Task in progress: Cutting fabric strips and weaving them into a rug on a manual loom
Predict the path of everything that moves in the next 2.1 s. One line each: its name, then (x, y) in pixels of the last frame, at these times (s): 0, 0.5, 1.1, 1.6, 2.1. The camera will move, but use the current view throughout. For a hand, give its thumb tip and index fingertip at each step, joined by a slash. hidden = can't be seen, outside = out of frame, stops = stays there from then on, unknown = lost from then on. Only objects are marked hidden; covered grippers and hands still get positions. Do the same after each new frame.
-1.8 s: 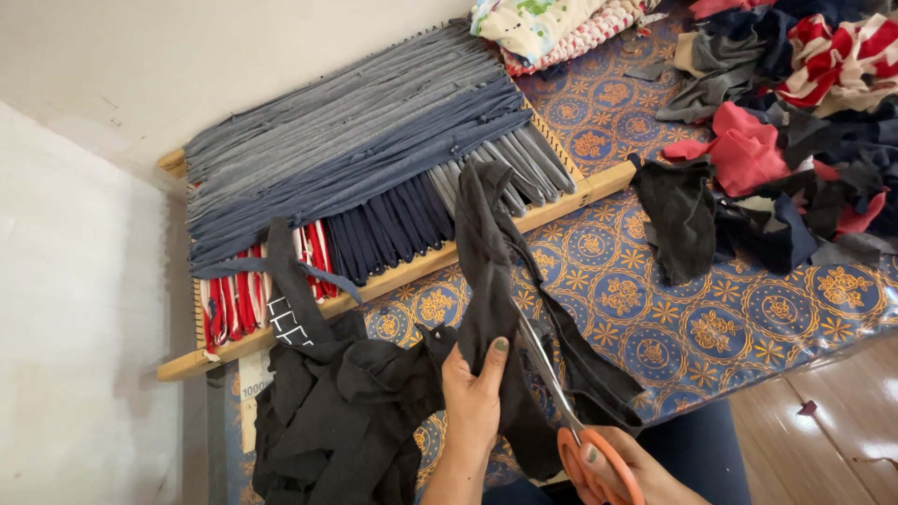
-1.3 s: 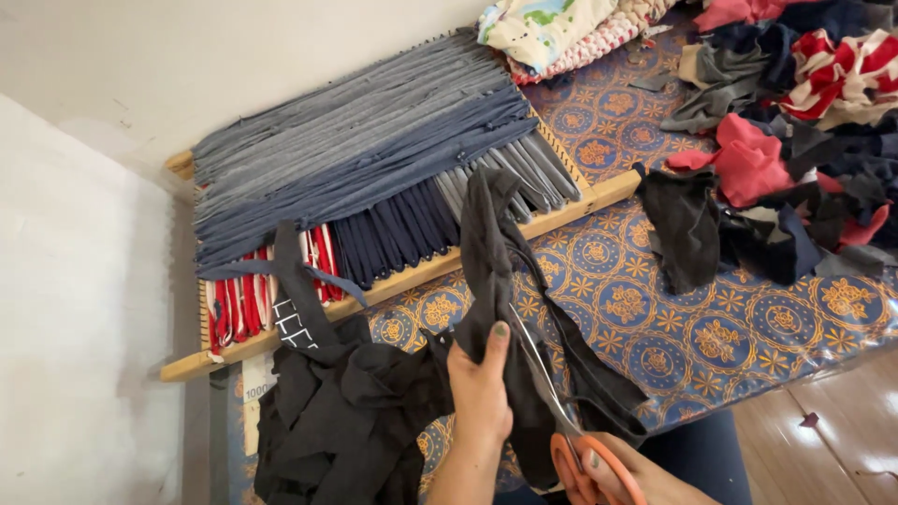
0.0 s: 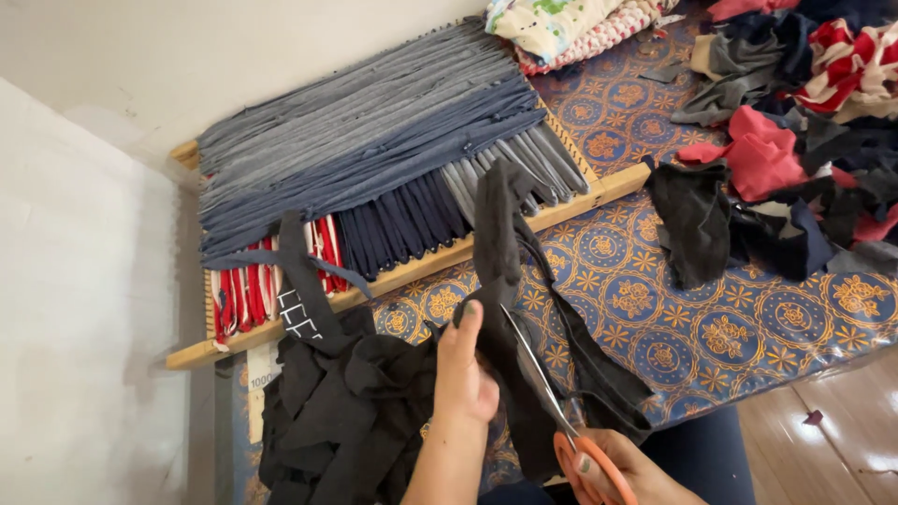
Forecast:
orange-handled scissors: (565, 425) (559, 416) (559, 427) (555, 406) (553, 388)
left hand: (472, 308)/(494, 307) (483, 333)/(489, 327) (479, 333)/(490, 325) (491, 348)/(502, 340) (502, 352)/(515, 340)
right hand: (573, 460)/(573, 478) (585, 449)/(561, 472) (581, 466)/(549, 471) (574, 440)/(557, 448) (557, 410)/(553, 438)

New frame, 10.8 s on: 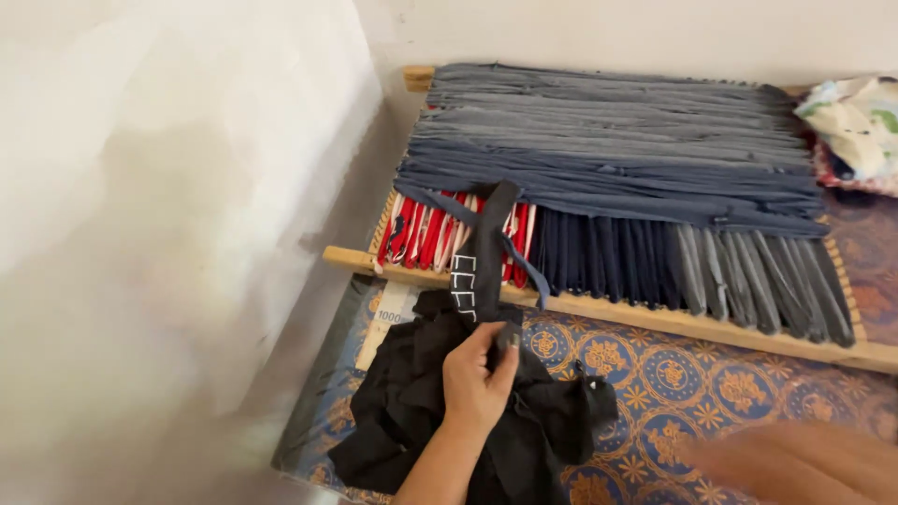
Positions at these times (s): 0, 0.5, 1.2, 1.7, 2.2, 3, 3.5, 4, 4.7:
pile of black fabric strips: (428, 407) (428, 407) (428, 407) (428, 407) (471, 425) outside outside outside (479, 439)
small bunch of black strips: (508, 351) (660, 428) (647, 419) outside (835, 376) outside (831, 441) (809, 426) (823, 443)
left hand: (512, 350)/(513, 331) (671, 418)/(661, 418) (614, 366)/(630, 339) outside (497, 417)/(513, 400) outside (689, 388)/(675, 355) (553, 397)/(562, 377) (469, 401)/(430, 364)
right hand: outside/(686, 464) (725, 393)/(722, 424) (707, 422)/(712, 332) (821, 443)/(820, 383) (865, 357)/(849, 325) unknown

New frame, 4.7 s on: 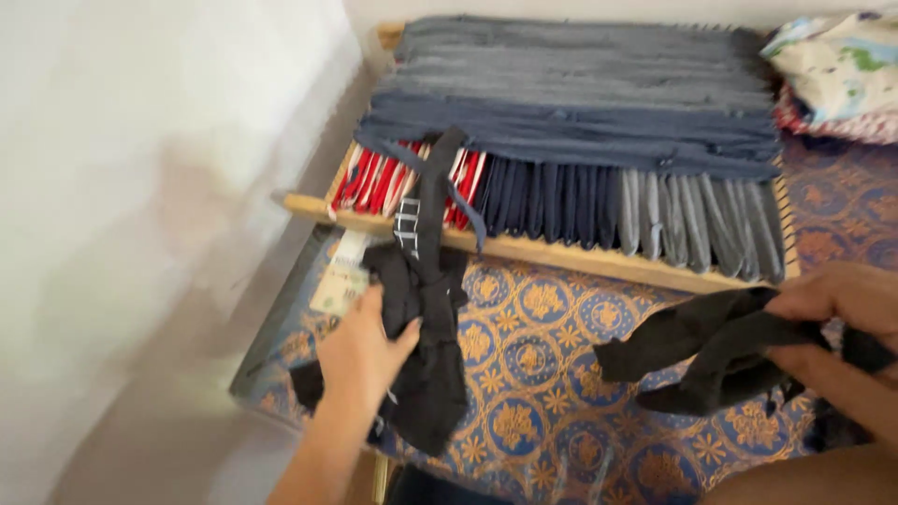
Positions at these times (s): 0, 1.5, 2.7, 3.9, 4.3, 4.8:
pile of black fabric strips: (407, 351) (594, 388) outside outside stops
black strip with white print: (424, 210) (673, 335) hidden (557, 367) (537, 334) (531, 316)
small bunch of black strips: (723, 351) outside hidden hidden hidden hidden
left hand: (412, 327)/(377, 292) (562, 381)/(567, 322) outside/(860, 401) (605, 228)/(666, 200) (533, 225)/(560, 187) (535, 231)/(535, 227)
right hand: (782, 361)/(765, 331) outside outside (616, 261)/(628, 236) (552, 256)/(553, 247) (545, 254)/(540, 248)

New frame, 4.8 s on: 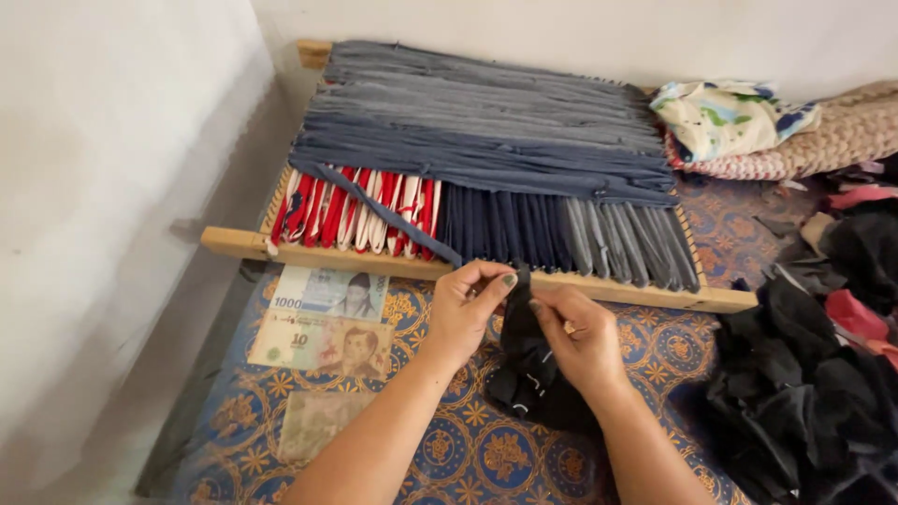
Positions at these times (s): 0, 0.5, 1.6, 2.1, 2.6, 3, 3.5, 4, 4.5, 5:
black strip with white print: (533, 376) (532, 376) (537, 377) (546, 369) (554, 384) (555, 381) (563, 396) (529, 375) (522, 366) (521, 362)
left hand: (516, 282)/(515, 277) (506, 278)/(507, 280) (489, 265)/(496, 270) (476, 251)/(469, 273) (548, 310)/(552, 313) (434, 239)/(466, 221) (477, 262)/(479, 262) (448, 253)/(447, 241) (444, 251)/(442, 220) (425, 244)/(426, 235)
right hand: (533, 306)/(527, 300) (553, 292)/(544, 287) (567, 298)/(576, 291) (701, 271)/(722, 278) (530, 337)/(523, 320) (620, 289)/(610, 279) (587, 298)/(577, 296) (495, 226)/(488, 214) (452, 227)/(447, 199) (483, 229)/(483, 212)

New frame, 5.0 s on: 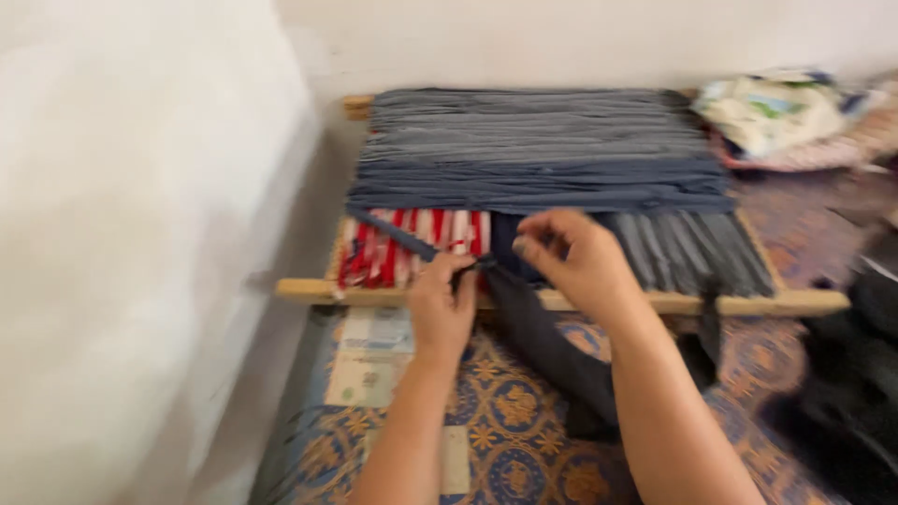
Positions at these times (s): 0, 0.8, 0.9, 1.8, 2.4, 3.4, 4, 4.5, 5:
wooden loom with fabric strips: (540, 194) (578, 207) (586, 204) (613, 187) (622, 244) stops
pile of black fabric strips: (849, 386) (849, 386) (849, 386) (849, 386) outside outside stops
black strip with white print: (582, 379) (636, 386) (634, 378) (629, 338) (622, 358) (631, 402) (673, 396) (673, 395) (684, 395)
left hand: (473, 272)/(473, 264) (492, 286)/(494, 278) (491, 287)/(495, 279) (496, 281)/(496, 270) (484, 295)/(486, 285) (525, 298)/(532, 292) (515, 276)/(521, 247) (526, 278)/(526, 270) (524, 267)/(532, 272)
right hand: (527, 251)/(525, 235) (779, 294)/(806, 276) (782, 298)/(810, 278) (829, 295)/(878, 259) (892, 348)/(897, 328) (562, 333)/(579, 270) (578, 266)/(561, 259) (542, 295)/(548, 287) (566, 271)/(563, 272)

